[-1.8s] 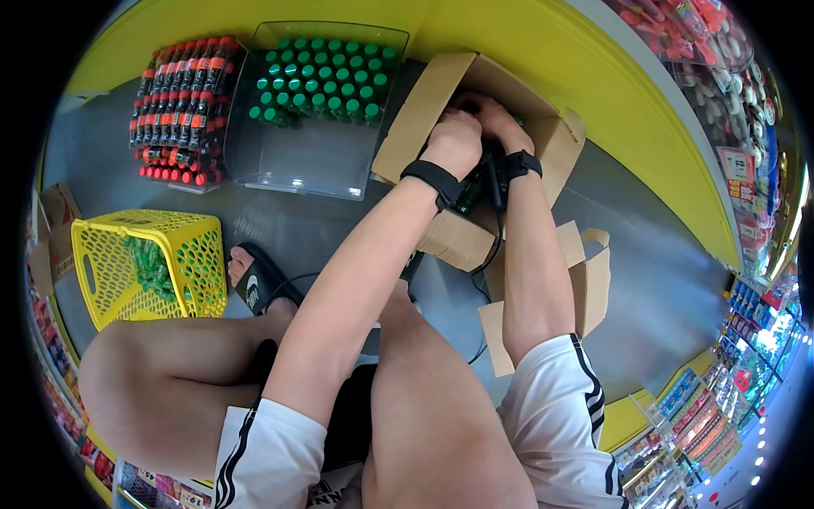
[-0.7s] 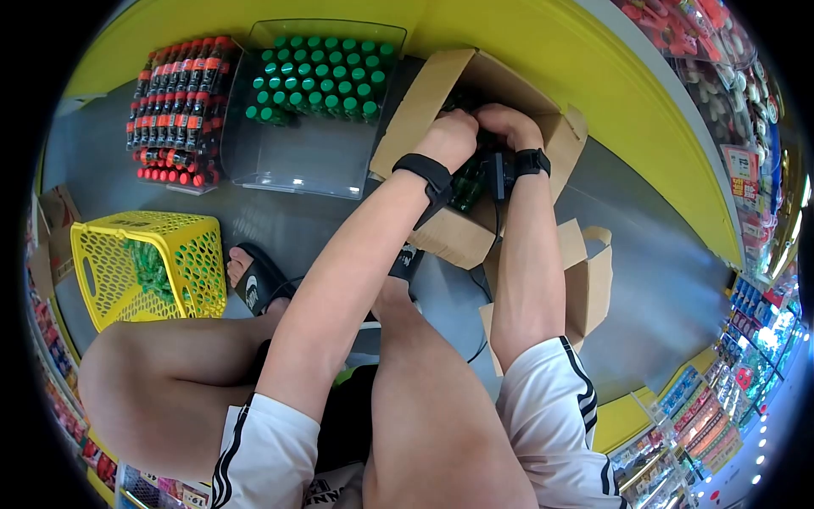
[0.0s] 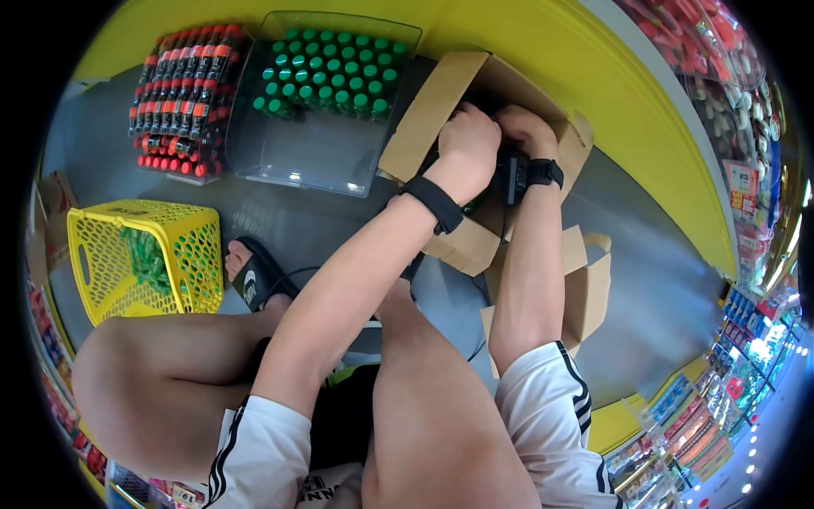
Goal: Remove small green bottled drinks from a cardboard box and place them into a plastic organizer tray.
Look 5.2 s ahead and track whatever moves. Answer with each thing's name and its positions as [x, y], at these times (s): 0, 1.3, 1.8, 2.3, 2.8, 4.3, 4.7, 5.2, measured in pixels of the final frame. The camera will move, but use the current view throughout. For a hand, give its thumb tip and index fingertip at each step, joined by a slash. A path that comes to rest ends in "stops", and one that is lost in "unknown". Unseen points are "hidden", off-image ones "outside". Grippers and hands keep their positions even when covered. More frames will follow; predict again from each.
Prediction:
small green bottle: hidden [412, 146] [311, 120] [295, 120] [295, 111] stops
left hand: [469, 141]/[470, 128] [389, 147]/[392, 125] [305, 131]/[304, 103] [300, 138]/[292, 115] [310, 148]/[294, 131] [312, 154]/[302, 126] [308, 146]/[299, 132] [306, 149]/[301, 137]
right hand: [492, 123]/[484, 126] [416, 159]/[425, 137] [299, 131]/[307, 111] [289, 123]/[297, 110] [286, 114]/[292, 97] [290, 111]/[289, 95] [285, 113]/[286, 95] [257, 151]/[261, 143]

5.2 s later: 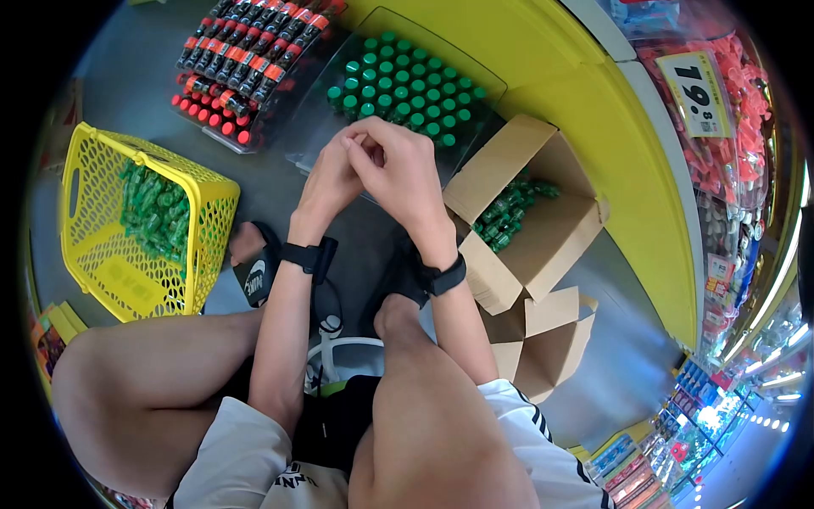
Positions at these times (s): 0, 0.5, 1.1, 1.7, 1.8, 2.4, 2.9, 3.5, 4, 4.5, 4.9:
left hand: [378, 159]/[376, 146] [474, 189]/[474, 180] [522, 218]/[525, 214] [512, 210]/[507, 206] [506, 218]/[504, 212] [502, 212]/[500, 207] [503, 214]/[500, 207] [508, 212]/[506, 202] [513, 208]/[514, 192] [503, 216]/[516, 201] [499, 206]/[520, 191]
right hand: [352, 147]/[356, 140] [482, 209]/[490, 206] [536, 208]/[539, 200] [537, 201]/[527, 185] [539, 202]/[526, 187] [516, 193]/[517, 188] [521, 197]/[522, 194] [523, 197]/[516, 196] [539, 196]/[524, 184] [545, 196]/[535, 191] [545, 209]/[539, 200]

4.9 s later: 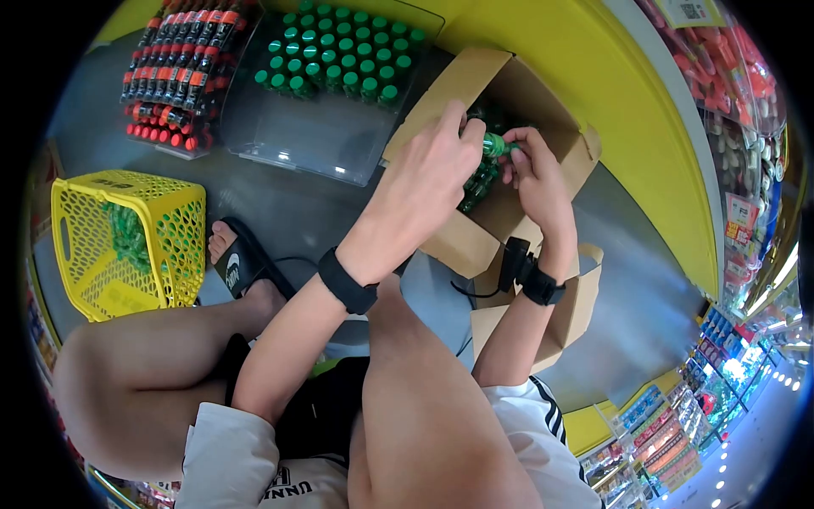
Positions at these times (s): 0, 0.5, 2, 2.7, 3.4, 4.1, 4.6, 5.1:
small green bottle: [495, 145] [416, 132] [310, 93] stops
left hand: [444, 155]/[466, 133] [382, 138]/[392, 112] [308, 132]/[313, 104] [317, 132]/[324, 111] [315, 135]/[324, 116] [316, 137]/[326, 107] [318, 134]/[323, 106] [317, 141]/[325, 104]
right hand: [514, 151]/[506, 142] [434, 142]/[447, 127] [311, 94]/[320, 81] stops

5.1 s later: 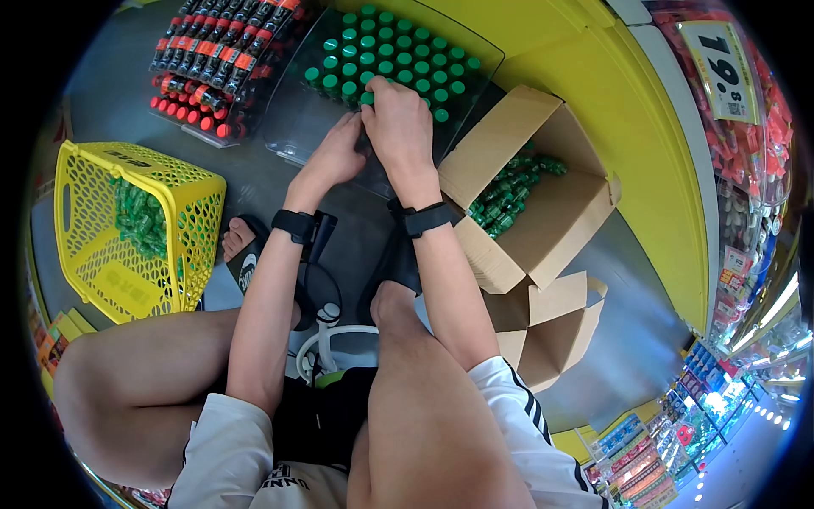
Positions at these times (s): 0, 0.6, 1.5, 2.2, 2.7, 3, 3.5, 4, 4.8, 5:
left hand: [357, 149]/[369, 113] [361, 141]/[367, 113] [365, 143]/[368, 115] [364, 144]/[368, 113] [365, 144]/[368, 111] [366, 145]/[368, 115] [377, 147]/[383, 131] [455, 157]/[469, 135] [511, 201]/[517, 197] [513, 188]/[509, 187]
right hand: [367, 104]/[375, 87] [367, 107]/[377, 86] [369, 106]/[374, 84] [367, 106]/[376, 94] [366, 106]/[373, 85] [365, 108]/[372, 85] [363, 105]/[378, 102] [477, 163]/[487, 167] [525, 183]/[528, 175] [518, 177]/[514, 166]

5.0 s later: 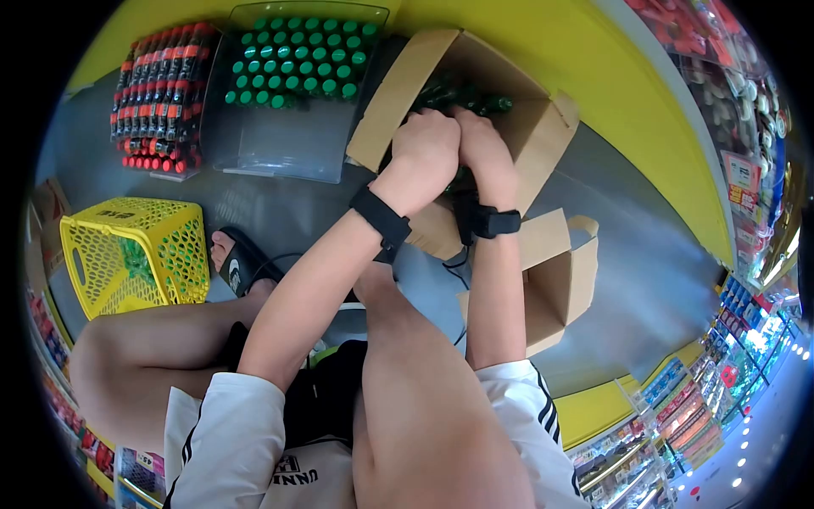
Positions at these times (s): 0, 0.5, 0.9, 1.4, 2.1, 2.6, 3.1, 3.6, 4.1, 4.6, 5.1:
small green bottle: hidden hidden hidden hidden hidden hidden [440, 122] [375, 120] [296, 129] [290, 113] [292, 109]
left hand: [435, 136]/[435, 137] [415, 155]/[416, 153] [416, 148]/[419, 142] [421, 145]/[423, 142] [427, 120]/[438, 105] [433, 131]/[436, 126] [425, 133]/[416, 122] [362, 130]/[361, 103] [297, 138]/[291, 112] [294, 138]/[291, 115] [301, 143]/[296, 126]
right hand: [447, 124]/[445, 114] [444, 136]/[417, 114] [441, 130]/[423, 112] [444, 124]/[435, 116] [455, 114]/[458, 103] [453, 107]/[446, 108] [457, 100]/[448, 110] [398, 105]/[410, 104] [296, 125]/[307, 114] [288, 114]/[292, 100] [288, 112]/[293, 95]

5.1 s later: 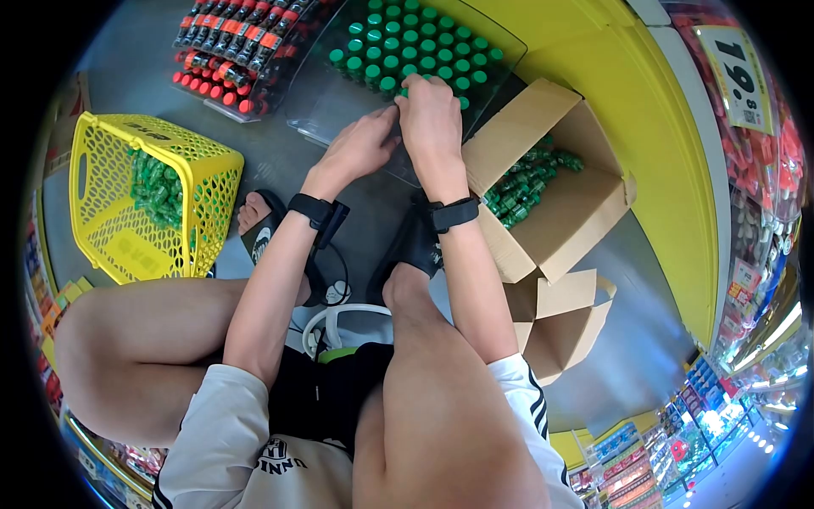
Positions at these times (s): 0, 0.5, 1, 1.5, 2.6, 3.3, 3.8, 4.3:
open cardboard box of green bottles: [546, 179] [546, 179] [546, 179] [546, 179] [540, 193] [543, 203] [537, 201] [543, 205]
left hand: [396, 134]/[395, 115] [391, 138]/[401, 108] [394, 135]/[406, 111] [442, 140]/[454, 132] [481, 230]/[484, 230] [495, 235]/[490, 232] [490, 241]/[468, 234] [490, 239]/[481, 232]
right hand: [402, 98]/[412, 84] [407, 97]/[419, 83] [393, 85]/[400, 75] [480, 138]/[482, 129] [518, 197]/[498, 186] [486, 186]/[467, 169] [485, 202]/[479, 196] [494, 201]/[486, 191]

